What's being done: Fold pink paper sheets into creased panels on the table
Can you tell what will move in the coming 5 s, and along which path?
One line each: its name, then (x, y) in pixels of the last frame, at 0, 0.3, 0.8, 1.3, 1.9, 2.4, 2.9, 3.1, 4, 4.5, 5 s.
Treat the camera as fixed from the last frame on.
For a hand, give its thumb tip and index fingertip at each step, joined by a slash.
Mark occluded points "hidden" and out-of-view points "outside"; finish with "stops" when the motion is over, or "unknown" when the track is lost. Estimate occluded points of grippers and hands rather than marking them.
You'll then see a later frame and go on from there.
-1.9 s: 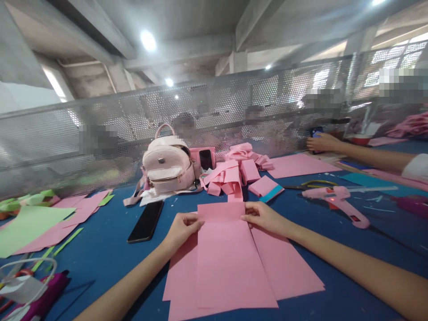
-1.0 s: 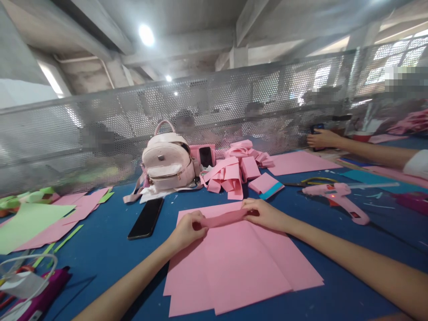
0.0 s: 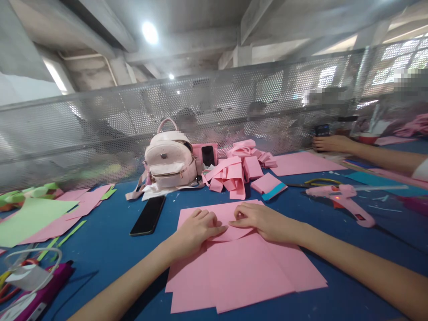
creased pink paper sheet: (241, 257) (241, 258) (241, 258) (242, 257) (241, 257) (239, 258) (234, 254) (237, 238) (250, 235) (265, 243) (248, 230)
left hand: (209, 238)/(230, 230) (209, 224)/(220, 218) (210, 218)/(215, 213) (207, 221)/(215, 215) (211, 221)/(210, 221) (212, 220)/(209, 216) (225, 222)/(221, 222) (227, 228)/(220, 235) (214, 215)/(209, 213) (228, 211)/(217, 194) (219, 203)/(212, 213)
right hand: (252, 221)/(229, 227) (246, 222)/(235, 221) (241, 215)/(238, 215) (242, 213)/(241, 210) (241, 214)/(242, 213) (241, 214)/(240, 212) (234, 204)/(234, 210) (246, 192)/(250, 198) (272, 210)/(277, 216) (234, 208)/(234, 206) (220, 205)/(221, 202)

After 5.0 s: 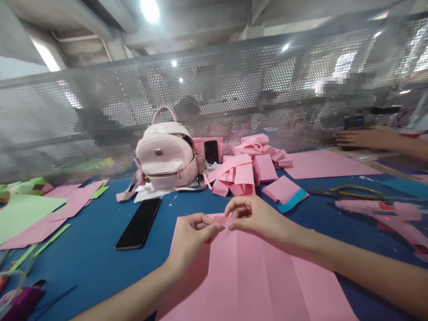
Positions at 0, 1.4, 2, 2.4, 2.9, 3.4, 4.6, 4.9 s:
creased pink paper sheet: (266, 269) (271, 268) (289, 243) (293, 246) (290, 251) (279, 278) (261, 262) (260, 265)
left hand: (225, 222)/(215, 233) (233, 230)/(225, 240) (236, 234)/(228, 242) (238, 240)/(231, 245) (238, 246)/(228, 233) outside/(240, 319) (257, 308)/(283, 290) (273, 318)/(293, 290)
right hand: (226, 226)/(227, 221) (231, 205)/(237, 209) (242, 191)/(244, 193) (242, 191)/(253, 199) (242, 188)/(256, 196) (210, 239)/(220, 239) (199, 248)/(209, 249) (199, 250)/(209, 247)

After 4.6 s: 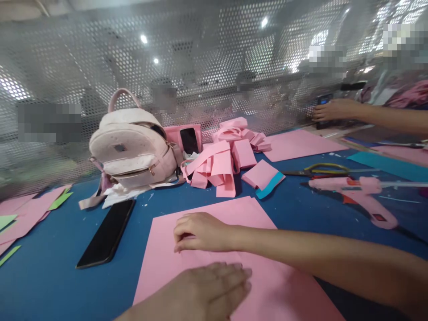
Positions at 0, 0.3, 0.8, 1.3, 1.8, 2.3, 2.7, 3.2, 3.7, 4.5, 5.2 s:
creased pink paper sheet: (237, 257) (238, 258) (239, 264) (241, 262) (239, 262) (238, 267) (237, 266) stops
left hand: (232, 309)/(258, 285) (250, 311)/(269, 279) outside/(307, 315) outside/(272, 314) (254, 304)/(276, 290) outside unknown

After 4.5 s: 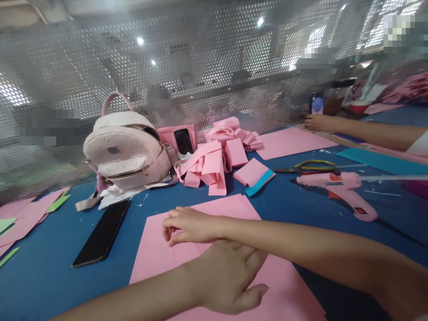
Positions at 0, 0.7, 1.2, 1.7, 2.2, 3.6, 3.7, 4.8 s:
creased pink paper sheet: (224, 256) (223, 257) (225, 254) (208, 243) (206, 242) (212, 239) stops
right hand: (168, 244)/(170, 240) (168, 247)/(170, 240) (191, 253)/(191, 251) (237, 253)/(240, 262) (236, 260)/(241, 267) (236, 246)/(246, 253) (237, 246)/(246, 254) (246, 244)/(246, 256)

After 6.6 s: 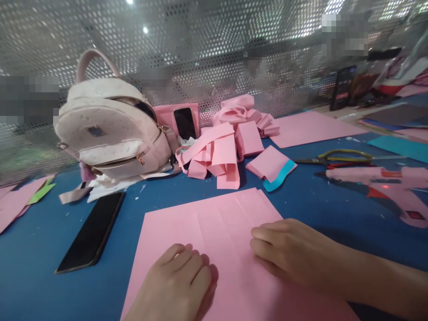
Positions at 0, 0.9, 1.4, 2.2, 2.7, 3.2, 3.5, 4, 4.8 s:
creased pink paper sheet: (225, 244) (224, 242) (223, 244) (224, 244) (223, 241) (226, 239) (228, 240) (230, 246) (232, 252)
left hand: (208, 268)/(212, 275) (228, 285)/(245, 273) (200, 299)/(216, 278) (232, 311)/(243, 278) (237, 293)/(272, 268) (248, 287)/(287, 264) (248, 286)/(288, 263) (254, 277)/(278, 279) (187, 308)/outside
right hand: (260, 248)/(269, 262) (261, 251)/(268, 265) (260, 250)/(269, 264) (261, 248)/(273, 267) (262, 252)/(276, 261) (279, 244)/(288, 254) (290, 235)/(293, 244) (303, 248)/(310, 255) (301, 246)/(315, 258)

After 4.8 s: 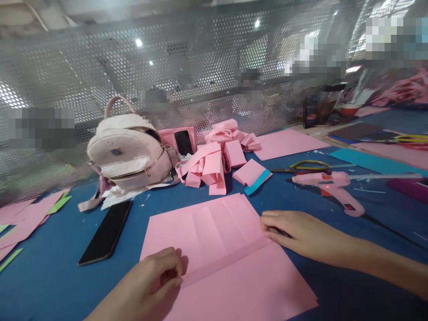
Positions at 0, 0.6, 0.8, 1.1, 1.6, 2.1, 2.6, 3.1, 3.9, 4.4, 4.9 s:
creased pink paper sheet: (215, 236) (210, 238) (210, 240) (209, 237) (205, 235) (205, 239) (206, 238) (204, 236) (202, 237) stops
left hand: (182, 275)/(175, 286) (156, 272)/(155, 279) (163, 265)/(163, 277) (197, 264)/(198, 274) (202, 256)/(202, 265) (201, 257)/(203, 262) unknown
right hand: (264, 230)/(274, 239) (258, 247)/(269, 255) (254, 259)/(258, 257) (227, 256)/(233, 259) (228, 255)/(235, 259) (231, 255)/(236, 262) (236, 256)/(236, 262) (241, 250)/(236, 257) (220, 250)/(226, 256) (219, 249)/(224, 254) (226, 236)/(232, 247)

